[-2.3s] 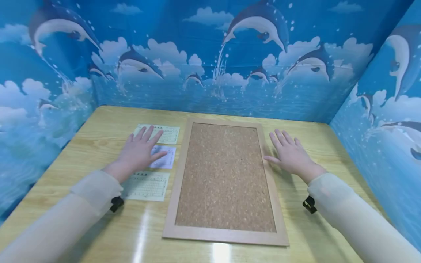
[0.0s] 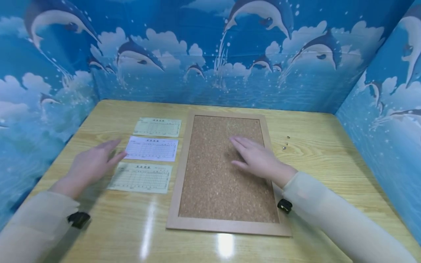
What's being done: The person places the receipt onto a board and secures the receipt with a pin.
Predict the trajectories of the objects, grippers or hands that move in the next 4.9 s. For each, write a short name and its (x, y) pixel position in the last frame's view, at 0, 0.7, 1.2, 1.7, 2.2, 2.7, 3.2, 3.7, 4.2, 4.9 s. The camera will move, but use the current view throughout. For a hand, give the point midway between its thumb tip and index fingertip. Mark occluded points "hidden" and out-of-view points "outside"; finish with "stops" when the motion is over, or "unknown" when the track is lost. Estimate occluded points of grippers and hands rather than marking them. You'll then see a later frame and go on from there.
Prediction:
left hand: (123, 146) (117, 157) (119, 163) (123, 166) (122, 168) (122, 170) (122, 169) (122, 167) (119, 166) (115, 166)
right hand: (230, 150) (212, 160) (207, 165) (201, 170) (198, 171) (197, 172) (196, 173) (195, 174) (192, 176) (188, 180)

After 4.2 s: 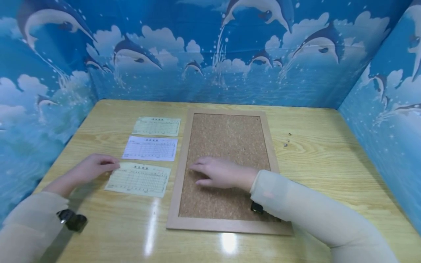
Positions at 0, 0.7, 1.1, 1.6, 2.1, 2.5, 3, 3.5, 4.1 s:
pale yellow-green paper receipt: (139, 179) (138, 174) (144, 173) (151, 172) (162, 176) (172, 175) (180, 173) (189, 167) (196, 164)
left hand: (119, 166) (115, 167) (120, 166) (126, 164) (137, 166) (146, 163) (152, 160) (159, 159) (167, 159)
right hand: (191, 176) (187, 180) (185, 177) (183, 175) (191, 177) (202, 175) (209, 174) (217, 167) (224, 164)

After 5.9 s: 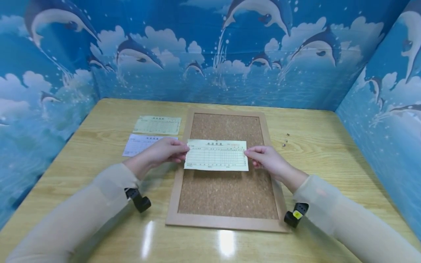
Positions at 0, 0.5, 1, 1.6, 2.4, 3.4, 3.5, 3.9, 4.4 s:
pale yellow-green paper receipt: (216, 155) (219, 151) (221, 149) (223, 146) (225, 144) (227, 137) stops
left hand: (188, 150) (191, 146) (194, 144) (196, 141) (198, 138) (201, 132) stops
right hand: (244, 154) (247, 150) (249, 149) (250, 147) (252, 144) (253, 137) stops

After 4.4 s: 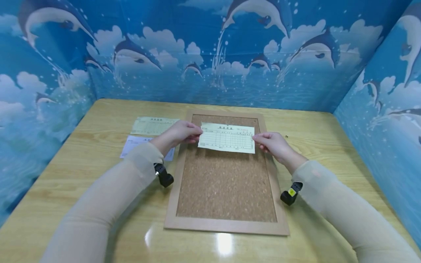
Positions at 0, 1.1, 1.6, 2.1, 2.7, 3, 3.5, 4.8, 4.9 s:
pale yellow-green paper receipt: (227, 137) (227, 134) (227, 133) (227, 132) stops
left hand: (202, 132) (203, 129) (204, 127) (204, 126) stops
right hand: (252, 138) (252, 135) (251, 134) (250, 133) (249, 133) (250, 135) (248, 134) (249, 130) (249, 130)

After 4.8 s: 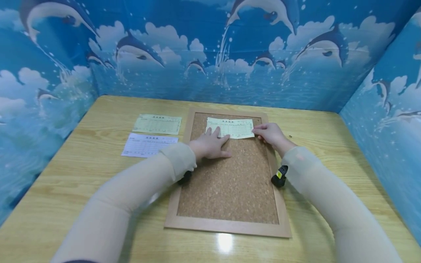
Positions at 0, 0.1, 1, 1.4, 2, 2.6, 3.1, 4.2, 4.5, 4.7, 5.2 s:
right hand: (253, 129) (252, 129) (241, 140) unknown

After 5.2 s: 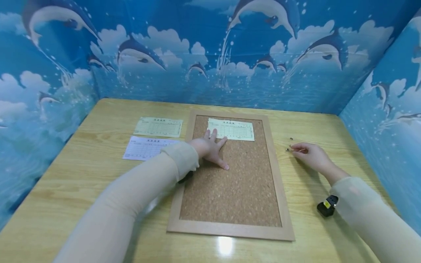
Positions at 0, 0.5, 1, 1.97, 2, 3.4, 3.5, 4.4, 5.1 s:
right hand: (291, 150) (290, 152) (288, 151) (286, 150) (286, 150) (285, 150) (285, 150) (286, 150) (280, 145)

